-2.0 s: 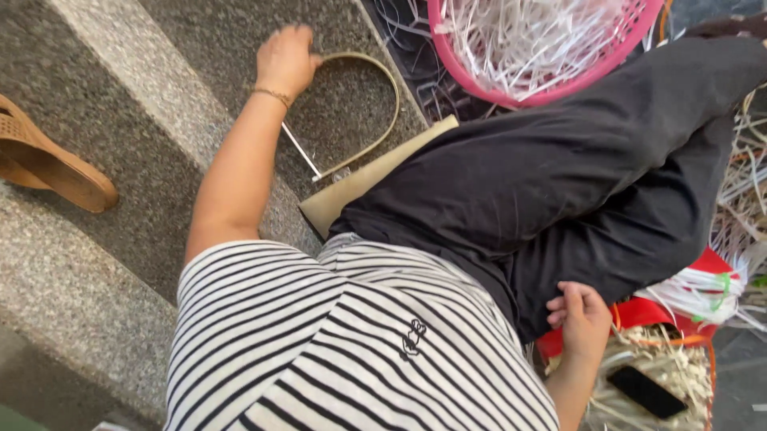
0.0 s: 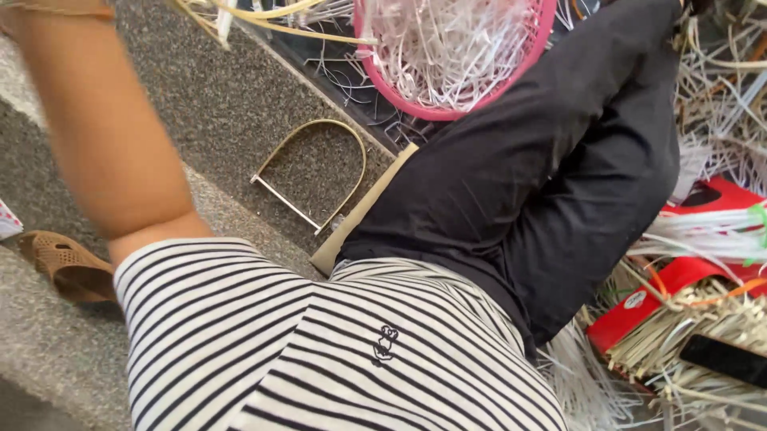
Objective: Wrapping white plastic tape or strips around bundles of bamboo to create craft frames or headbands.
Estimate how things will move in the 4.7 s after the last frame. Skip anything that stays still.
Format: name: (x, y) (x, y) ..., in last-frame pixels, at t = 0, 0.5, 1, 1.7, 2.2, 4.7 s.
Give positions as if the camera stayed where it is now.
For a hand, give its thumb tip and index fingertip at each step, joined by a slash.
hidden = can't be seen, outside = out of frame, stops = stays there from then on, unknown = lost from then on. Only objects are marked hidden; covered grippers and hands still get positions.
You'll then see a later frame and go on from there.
green-handled scissors: hidden hidden (530, 394) outside (664, 430) (632, 351)
bundle of bamboo arch frames: hidden (506, 73) (720, 285) (690, 273) (664, 264) (309, 276)
bundle of bamboo arch frames: (464, 37) (464, 37) (464, 37) (464, 37) (464, 37) (297, 166)
right hand: (540, 413)/(539, 401) (491, 400)/(515, 385) (518, 400)/(549, 390) outside/(607, 409) outside/(618, 406) (588, 355)/(609, 347)

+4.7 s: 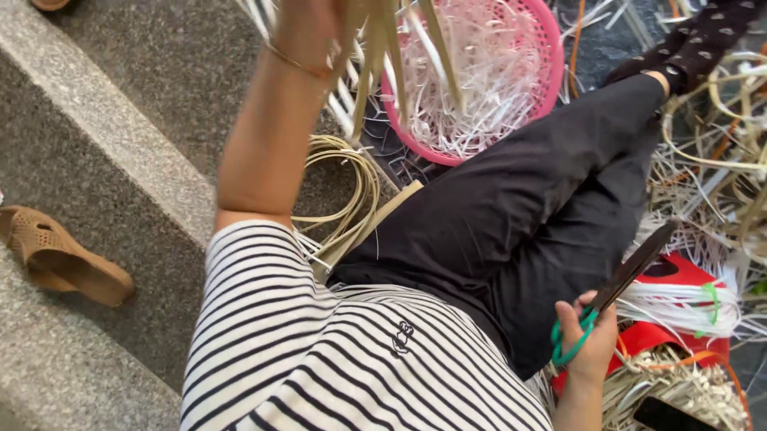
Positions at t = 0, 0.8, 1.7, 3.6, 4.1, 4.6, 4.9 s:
green-handled scissors: (603, 302) outside (553, 381) hidden hidden hidden hidden
bundle of bamboo arch frames: (366, 48) (586, 227) (288, 165) (302, 156) stops
left hand: outside (559, 294)/(613, 263) (360, 177)/(345, 165) unknown
right hand: (565, 305)/(583, 302) outside/(517, 377) (534, 364)/(555, 365) (546, 349)/(551, 341) (537, 348)/(543, 341) (582, 357)/(581, 355) (570, 292)/(573, 274)

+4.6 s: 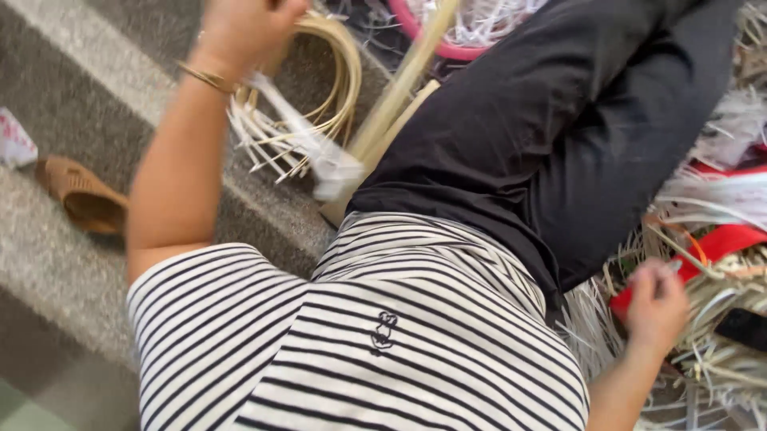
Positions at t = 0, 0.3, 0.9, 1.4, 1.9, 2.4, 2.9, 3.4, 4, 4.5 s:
stacked bamboo arches with white crossbars: hidden (557, 128) (593, 130) (586, 128) (581, 130) (568, 151) (564, 156) (568, 162) (573, 163) (578, 157)
right hand: (644, 264)/(643, 262) (617, 182)/(622, 162) (645, 169)/(675, 149) (627, 179)/(658, 151) (621, 182)/(652, 154) (622, 189)/(652, 161) (621, 192)/(629, 189) (636, 189)/(629, 182) (639, 186)/(632, 180) (651, 191)/(650, 176)

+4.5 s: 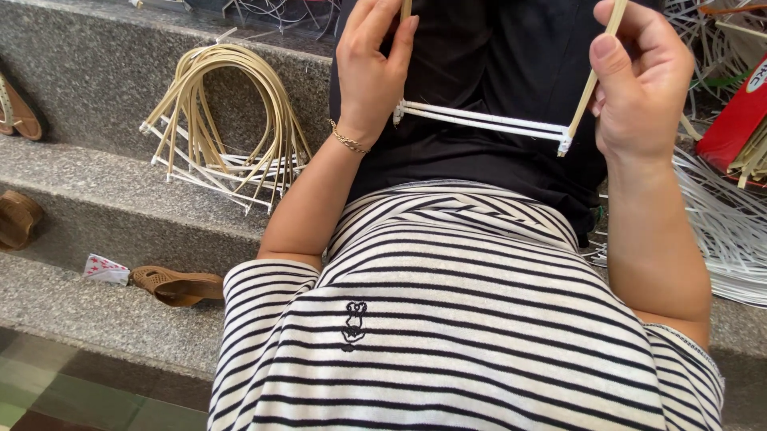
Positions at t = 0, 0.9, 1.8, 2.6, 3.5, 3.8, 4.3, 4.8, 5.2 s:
stacked bamboo arches with white crossbars: (497, 50) outside outside outside outside outside outside outside outside
left hand: (412, 18)/outside outside outside outside outside outside outside outside outside
right hand: (600, 39)/(599, 15) (713, 42)/outside outside outside outside (679, 278)/(680, 273) (642, 239)/(638, 246) (647, 243)/(644, 241) (658, 239)/(646, 242)

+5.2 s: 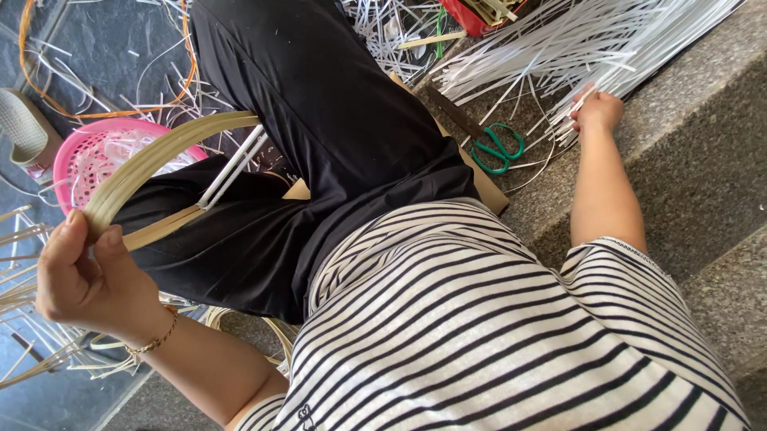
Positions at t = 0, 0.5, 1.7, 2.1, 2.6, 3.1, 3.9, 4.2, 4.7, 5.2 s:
stacked bamboo arches with white crossbars: (170, 176) (164, 174) (121, 258) (105, 271) (103, 265) (99, 267) (129, 262) (135, 269) (119, 246) (137, 265)
white plastic strip: hidden hidden (203, 222) (228, 290) (219, 278) (209, 274) (103, 215) (195, 199) (117, 273) (112, 190)
left hand: (110, 224)/(78, 221) (103, 220)/(77, 217) (121, 276)/(79, 273) (119, 279)/(53, 275) (114, 277)/(64, 266) (109, 280)/(61, 261) (138, 270)/(95, 264) (149, 276)/(103, 266) (132, 257)/(110, 242) (155, 277)/(116, 263)
right hand: (583, 88)/(579, 100) (589, 96)/(585, 99) (181, 226)/(165, 227) (157, 267)/(155, 284) (140, 257)/(141, 274) (123, 260)/(130, 276) (46, 214)/(92, 196) (162, 198)/(187, 198) (143, 276)/(139, 292) (65, 238)/(106, 228)

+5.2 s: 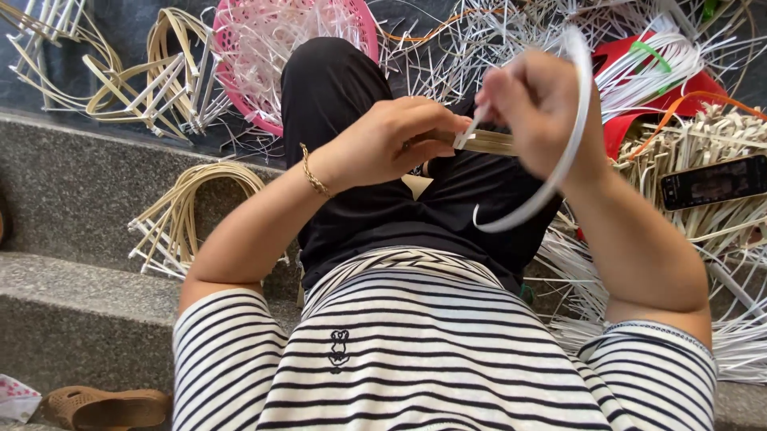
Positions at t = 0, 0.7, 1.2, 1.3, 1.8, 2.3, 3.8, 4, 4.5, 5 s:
stacked bamboo arches with white crossbars: (465, 142) (459, 134) (469, 142) (469, 146) (462, 137) (466, 133) (458, 135) (451, 128) (457, 143) (450, 126)
white plastic strip: (578, 120) (479, 88) (586, 134) (597, 100) (476, 101) (549, 184) (559, 113) (478, 121) (539, 49) (444, 130)
left hand: (449, 158)/(465, 128) (446, 145)/(458, 123) (452, 158)/(463, 134) (455, 166)/(468, 132) (447, 151)/(465, 127) (448, 152)/(469, 124) (445, 150)/(460, 124) (446, 142)/(451, 123) (447, 167)/(458, 132) (444, 141)/(449, 118)
right hand: (486, 90)/(488, 109) (533, 94)/(532, 103) (495, 94)/(496, 103) (485, 74)/(489, 91) (534, 93)/(537, 101) (470, 161)/(479, 159) (479, 76)/(485, 104) (470, 140)/(475, 143) (461, 88)/(465, 106) (459, 141)/(459, 147)

